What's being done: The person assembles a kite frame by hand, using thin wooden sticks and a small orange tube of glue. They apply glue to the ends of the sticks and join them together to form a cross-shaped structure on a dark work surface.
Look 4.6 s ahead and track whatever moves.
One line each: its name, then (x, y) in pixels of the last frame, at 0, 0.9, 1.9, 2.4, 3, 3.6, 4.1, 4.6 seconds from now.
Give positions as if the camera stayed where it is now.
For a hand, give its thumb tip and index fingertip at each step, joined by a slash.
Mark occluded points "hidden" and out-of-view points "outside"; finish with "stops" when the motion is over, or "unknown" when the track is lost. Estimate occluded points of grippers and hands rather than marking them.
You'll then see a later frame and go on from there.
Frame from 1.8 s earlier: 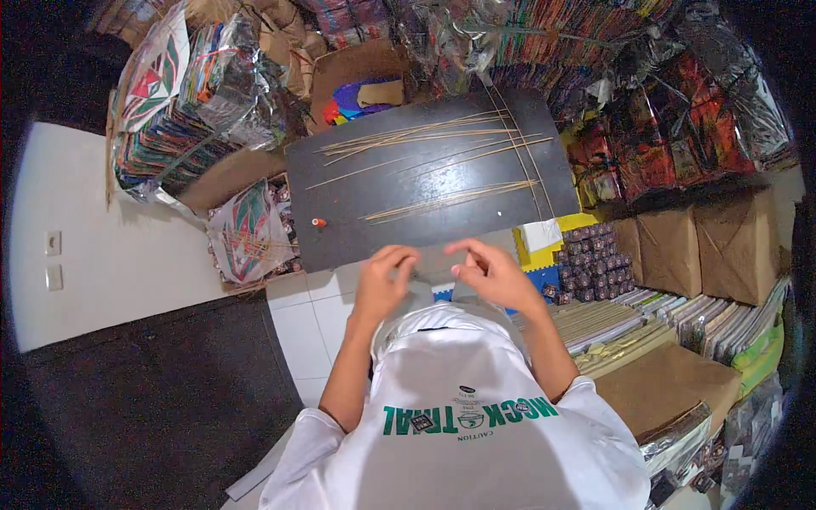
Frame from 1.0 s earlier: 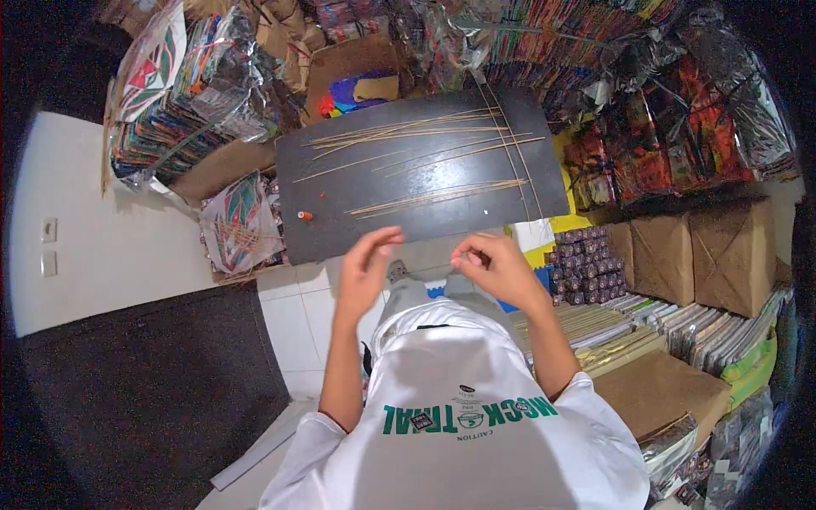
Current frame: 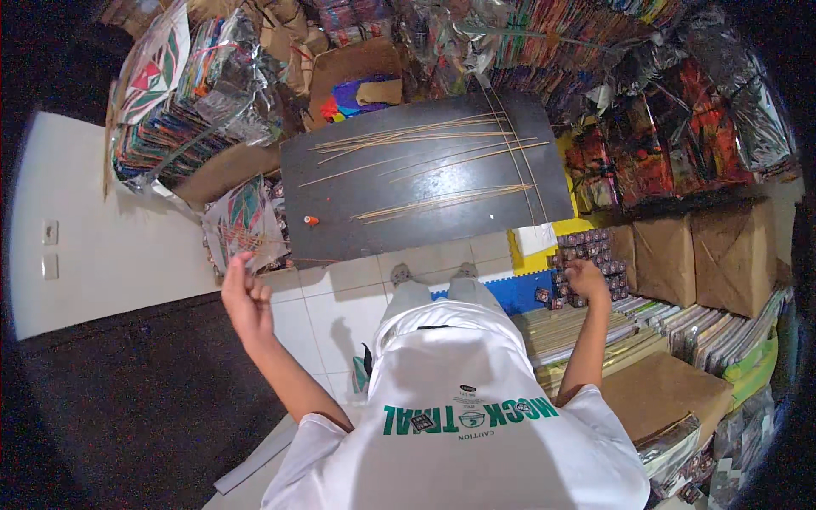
thin thread: (402, 260) (430, 248) (438, 249) (441, 239) (448, 241) (451, 238) (465, 235) (520, 250)
left hand: (233, 259)/(246, 255) (417, 253)/(420, 246) (435, 254)/(433, 231) (437, 245)/(435, 238) (444, 246)/(441, 238) (447, 240)/(443, 236) (458, 240)/(458, 232) (466, 219)/(464, 214)
right hand: (566, 267)/(568, 263) (446, 248)/(446, 245) (444, 249)/(444, 242) (451, 243)/(453, 235) (457, 243)/(458, 236) (457, 240)/(460, 233) (475, 236)/(476, 232) (523, 253)/(524, 251)

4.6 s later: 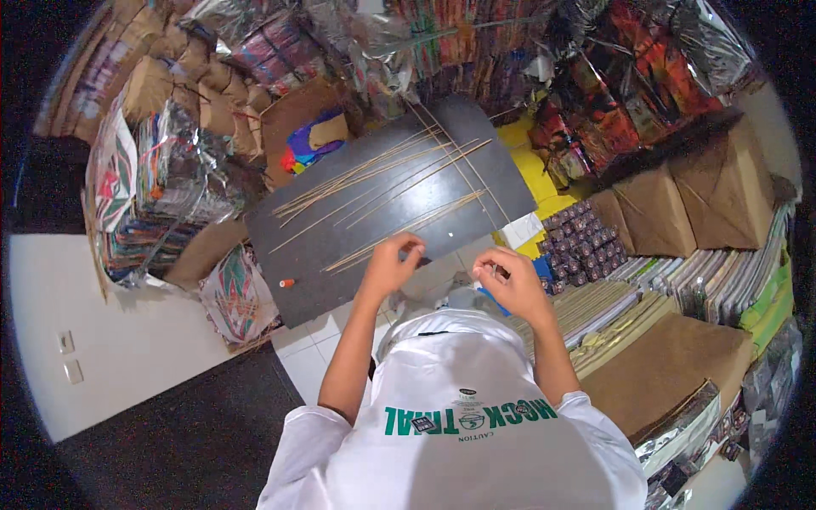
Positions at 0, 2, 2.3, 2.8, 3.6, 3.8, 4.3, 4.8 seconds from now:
cross-shaped wooden stick kite frame: (414, 171) (354, 175) (278, 242) (262, 300) (265, 338) (268, 339) (264, 338) (271, 331)
thin thread: (476, 269) hidden hidden hidden hidden (390, 311) (384, 311) (382, 310)
left hand: (421, 248)/(419, 243) (386, 212)/(383, 209) (309, 245)/(304, 242) (270, 292)/(259, 283) (349, 331)/(346, 323) (343, 328)/(340, 321) (345, 328)/(340, 319) (379, 321)/(366, 304)
right hand: (478, 271)/(481, 268) (457, 277)/(459, 271) (420, 303)/(419, 298) (391, 336)/(389, 332) (396, 328)/(392, 321) (408, 318)/(404, 312) (393, 313)/(387, 307) (384, 309)/(386, 300)

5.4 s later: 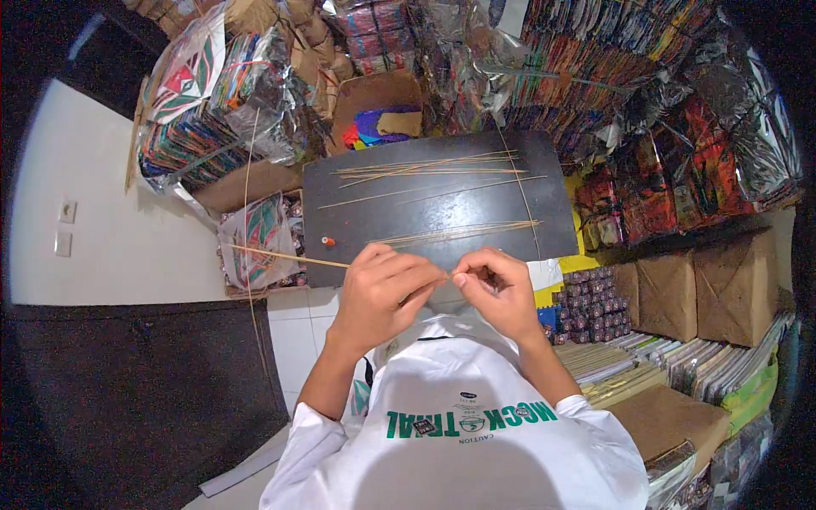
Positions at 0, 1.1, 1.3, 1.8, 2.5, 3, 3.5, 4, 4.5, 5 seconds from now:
cross-shaped wooden stick kite frame: (334, 264) (340, 271) (335, 273) (334, 272) (340, 275) (336, 285) stops
thin thread: (451, 277) (451, 283) (446, 282) (448, 282) (447, 282) (439, 280) stops
left hand: (433, 286)/(438, 278) (436, 293)/(441, 286) (432, 288)/(436, 282) (435, 293)/(436, 286) (434, 294)/(435, 287) (423, 288)/(430, 274) (421, 281)/(422, 269) (422, 282)/(425, 271) stops
right hand: (457, 280)/(458, 273) (453, 283)/(454, 278) (447, 285)/(448, 283) (452, 280)/(453, 279) (450, 282)/(450, 279) (443, 286)/(442, 282) (439, 279)/(434, 280) stops

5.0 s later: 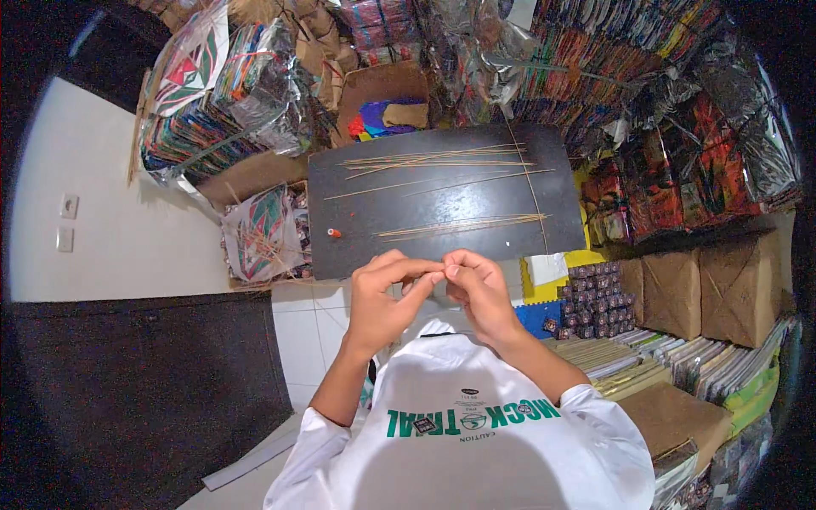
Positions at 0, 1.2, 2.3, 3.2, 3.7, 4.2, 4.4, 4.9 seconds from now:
cross-shaped wooden stick kite frame: (342, 280) (347, 282) (339, 284) (342, 289) (341, 293) (348, 296) (359, 297) (347, 297)
thin thread: (445, 269) (449, 278) (438, 275) (432, 283) (432, 285) (438, 296) (439, 300) (443, 292)
left hand: (435, 279)/(435, 268) (439, 288)/(441, 276) (423, 284)/(423, 271) (428, 292)/(426, 279) (425, 296)/(423, 284) (432, 302)/(430, 291) (428, 301)/(426, 292) (438, 296)/(437, 286)
right hand: (448, 269)/(443, 271) (449, 279)/(444, 283) (445, 276)/(445, 276) (435, 301)/(426, 283) (442, 301)/(440, 277) (442, 301)/(443, 295) (445, 302)/(446, 300) (446, 293)/(443, 294)

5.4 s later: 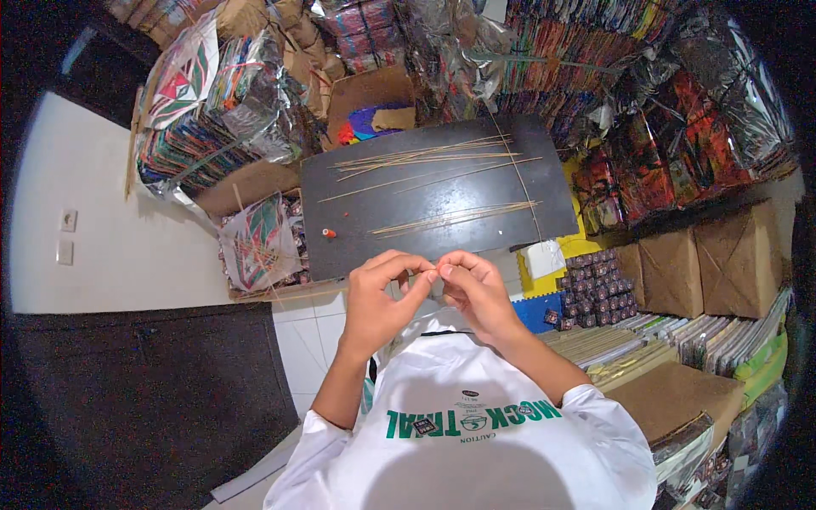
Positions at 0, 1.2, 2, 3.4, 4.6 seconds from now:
cross-shaped wooden stick kite frame: (339, 288) (349, 281) (351, 274) (358, 203) (385, 194)
thin thread: (437, 269) (445, 281) (435, 269) (438, 232) (451, 246)
left hand: (431, 277)/(428, 269) (434, 285)/(439, 273) (423, 275)/(424, 265) (424, 248)/(429, 242) (441, 246)/(433, 237)
right hand: (443, 268)/(439, 268) (444, 281)/(446, 288) (440, 271)/(444, 273) (450, 254)/(450, 240) (458, 253)/(460, 249)

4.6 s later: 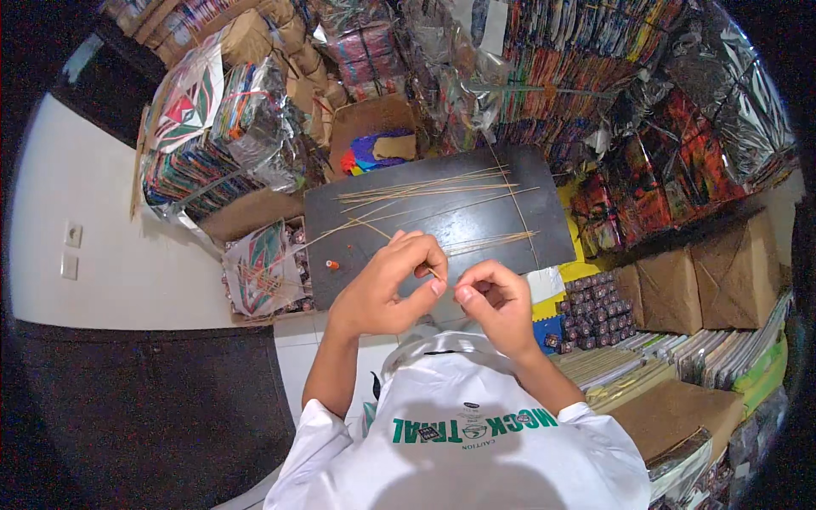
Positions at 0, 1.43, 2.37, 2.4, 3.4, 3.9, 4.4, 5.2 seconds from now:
cross-shaped wooden stick kite frame: (389, 238) (386, 237) (395, 245) (395, 243) (384, 234) (405, 244) stops
left hand: (442, 288)/(434, 279) (443, 290)/(438, 272) (452, 287)/(446, 283) (453, 288)/(447, 283) (441, 268)/(440, 259) (446, 284)/(443, 271) (446, 284)/(443, 276) (446, 292)/(440, 280)
right hand: (458, 293)/(459, 289) (461, 285)/(464, 284) (463, 282)/(463, 274) (465, 280)/(463, 273) (459, 291)/(463, 281) (459, 291)/(464, 284) (452, 291)/(455, 282) (455, 290)/(457, 285)

